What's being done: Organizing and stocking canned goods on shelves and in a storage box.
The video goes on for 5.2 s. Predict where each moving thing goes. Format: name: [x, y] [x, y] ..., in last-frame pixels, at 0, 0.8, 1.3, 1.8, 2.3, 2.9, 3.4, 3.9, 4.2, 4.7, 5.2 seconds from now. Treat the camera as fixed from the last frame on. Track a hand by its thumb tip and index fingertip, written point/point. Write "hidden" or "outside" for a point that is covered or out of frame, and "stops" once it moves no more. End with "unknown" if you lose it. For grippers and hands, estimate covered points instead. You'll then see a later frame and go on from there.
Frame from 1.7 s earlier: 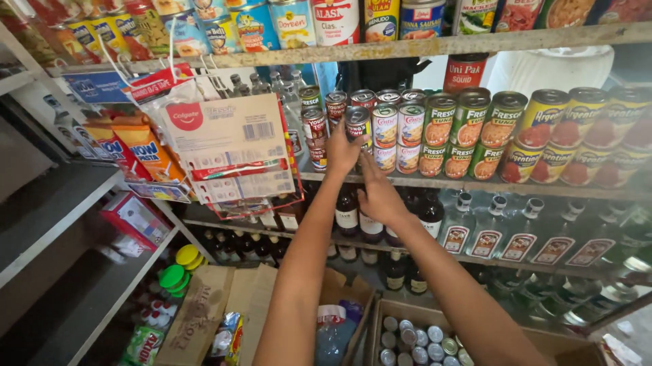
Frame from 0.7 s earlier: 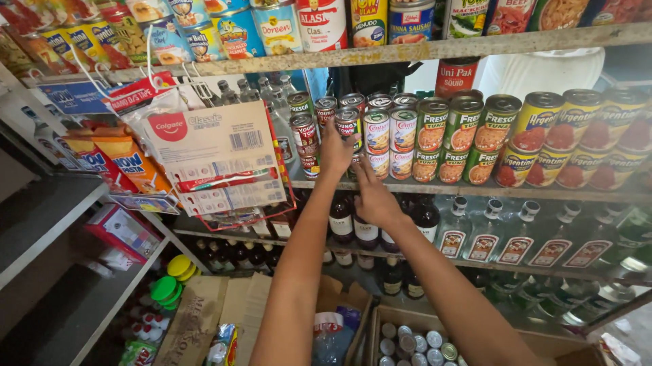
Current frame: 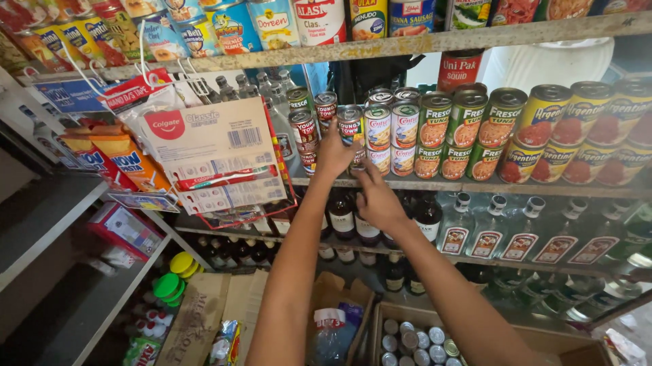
right hand: [361, 199]/[355, 170] [363, 206]/[354, 184] [364, 215]/[355, 195] [363, 191]/[353, 160] [363, 197]/[353, 168] [364, 200]/[353, 173] stops

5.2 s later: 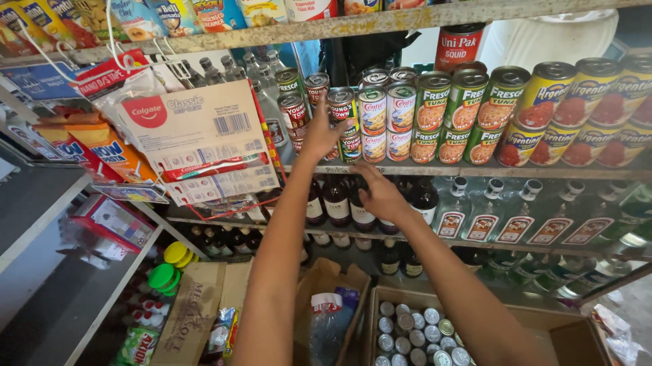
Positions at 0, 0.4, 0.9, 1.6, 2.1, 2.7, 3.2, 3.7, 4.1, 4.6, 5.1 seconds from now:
Young's Town sardine can: [341, 106] [319, 92] stops
Young's Town sardine can: hidden hidden hidden [436, 364] [436, 364] [436, 364] outside outside outside outside [434, 364]
left hand: [353, 121]/[322, 89] [345, 154]/[320, 125] [385, 288]/[383, 269] outside outside outside [458, 361]/[447, 348] outside outside outside outside/[441, 365]
right hand: [362, 193]/[352, 168] [364, 193]/[355, 168] [388, 282]/[381, 267] outside outside outside outside outside outside outside outside/[456, 344]

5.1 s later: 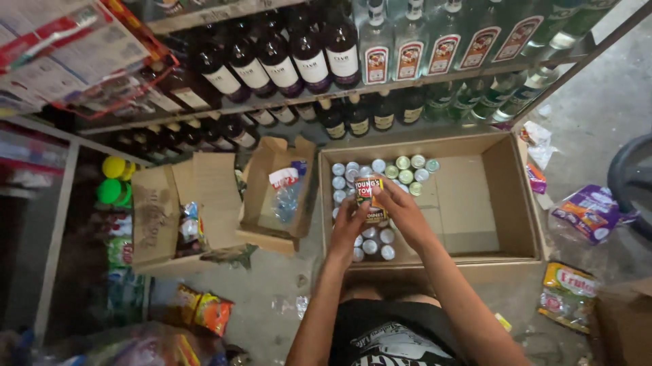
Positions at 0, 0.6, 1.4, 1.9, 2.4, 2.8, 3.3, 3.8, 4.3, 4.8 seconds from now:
Young's Town sardine can: [371, 198] [342, 165] [350, 142] [347, 154] [389, 160] [439, 159] [434, 147] [426, 150] [495, 101] outside
left hand: [363, 205]/[364, 195] [325, 174]/[322, 160] [353, 152]/[347, 133] [335, 158]/[335, 142] [387, 159]/[389, 149] [461, 164]/[455, 152] [441, 147]/[442, 140] [432, 146]/[437, 141] [538, 94]/[531, 86] outside
right hand: [378, 189]/[370, 176] [346, 176]/[341, 160] [363, 160]/[363, 131] [350, 165]/[347, 144] [407, 175]/[398, 154] [498, 179]/[480, 156] [479, 163]/[466, 140] [467, 158]/[456, 139] [593, 106]/[575, 81] outside

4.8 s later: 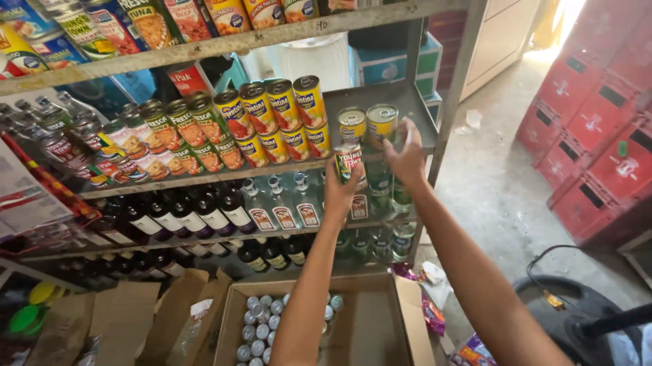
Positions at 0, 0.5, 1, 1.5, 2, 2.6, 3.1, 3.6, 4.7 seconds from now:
Young's Town sardine can: [349, 166] [341, 153] [345, 156] [348, 159] [350, 160] [350, 161] [348, 171] [347, 176] [338, 181]
wide yellow giniling can: [382, 126] [386, 116] [357, 88] [349, 93] [346, 92] [345, 91] [348, 92] [343, 89] [332, 83]
wide yellow giniling can: [351, 128] [351, 128] [351, 128] [351, 128] [351, 128] [351, 128] [351, 128] [347, 129] [339, 118]
left hand: [360, 166]/[349, 156] [359, 159]/[337, 141] [360, 163]/[341, 142] [362, 168]/[335, 138] [365, 170]/[342, 140] [365, 170]/[340, 139] [364, 183]/[340, 146] [362, 188]/[337, 153] [354, 191]/[331, 158]
right hand: [385, 141]/[406, 118] [372, 131]/[395, 112] [342, 104]/[369, 70] [340, 108]/[360, 77] [336, 111]/[355, 79] [337, 116]/[355, 83] [369, 147]/[366, 137] [363, 148]/[356, 139] [348, 145]/[340, 129]

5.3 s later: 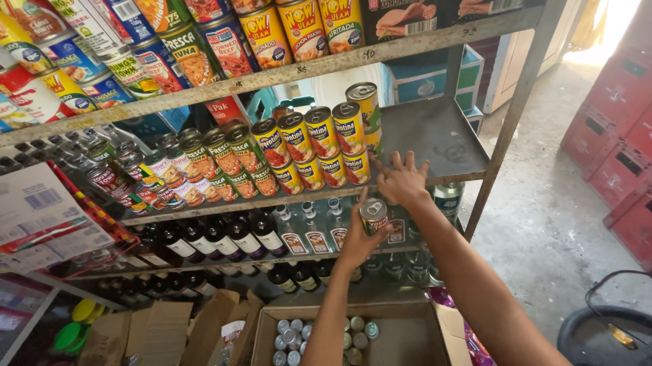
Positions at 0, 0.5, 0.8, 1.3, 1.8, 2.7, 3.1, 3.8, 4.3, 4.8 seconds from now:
Young's Town sardine can: [374, 216] [400, 172] [435, 151] [447, 149] [442, 148] stops
left hand: [391, 227]/[366, 192] [415, 183]/[396, 160] [452, 161]/[429, 130] [455, 161]/[432, 134] [371, 188]/[369, 173] [356, 199]/[352, 175] [348, 200]/[346, 175] [348, 201]/[345, 178] [300, 203]/[295, 183] [303, 209]/[297, 187]
right hand: [382, 175]/[376, 158] [427, 175]/[419, 156] [452, 178]/[457, 145] [454, 195]/[461, 160] [398, 193]/[387, 169] [377, 174]/[377, 141] [385, 163]/[374, 138] [360, 178]/[371, 168] [333, 209]/[318, 189] [307, 209]/[297, 183]

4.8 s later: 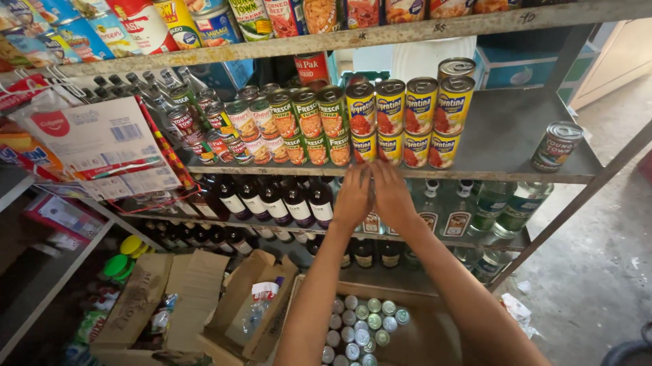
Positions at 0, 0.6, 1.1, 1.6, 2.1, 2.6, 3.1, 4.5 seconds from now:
left hand: [370, 191]/[369, 167] [368, 190]/[369, 165] [369, 184]/[367, 164] [356, 108]/[355, 87] [357, 90]/[356, 92] [353, 90]/[354, 90] [352, 92]/[354, 93] [399, 167]/[402, 157]
right hand: [376, 192]/[372, 162] [371, 191]/[372, 161] [373, 185]/[372, 160] [387, 195]/[376, 172] [381, 184]/[369, 165] [388, 187]/[377, 169] [396, 187]/[384, 173] [439, 164]/[457, 142]

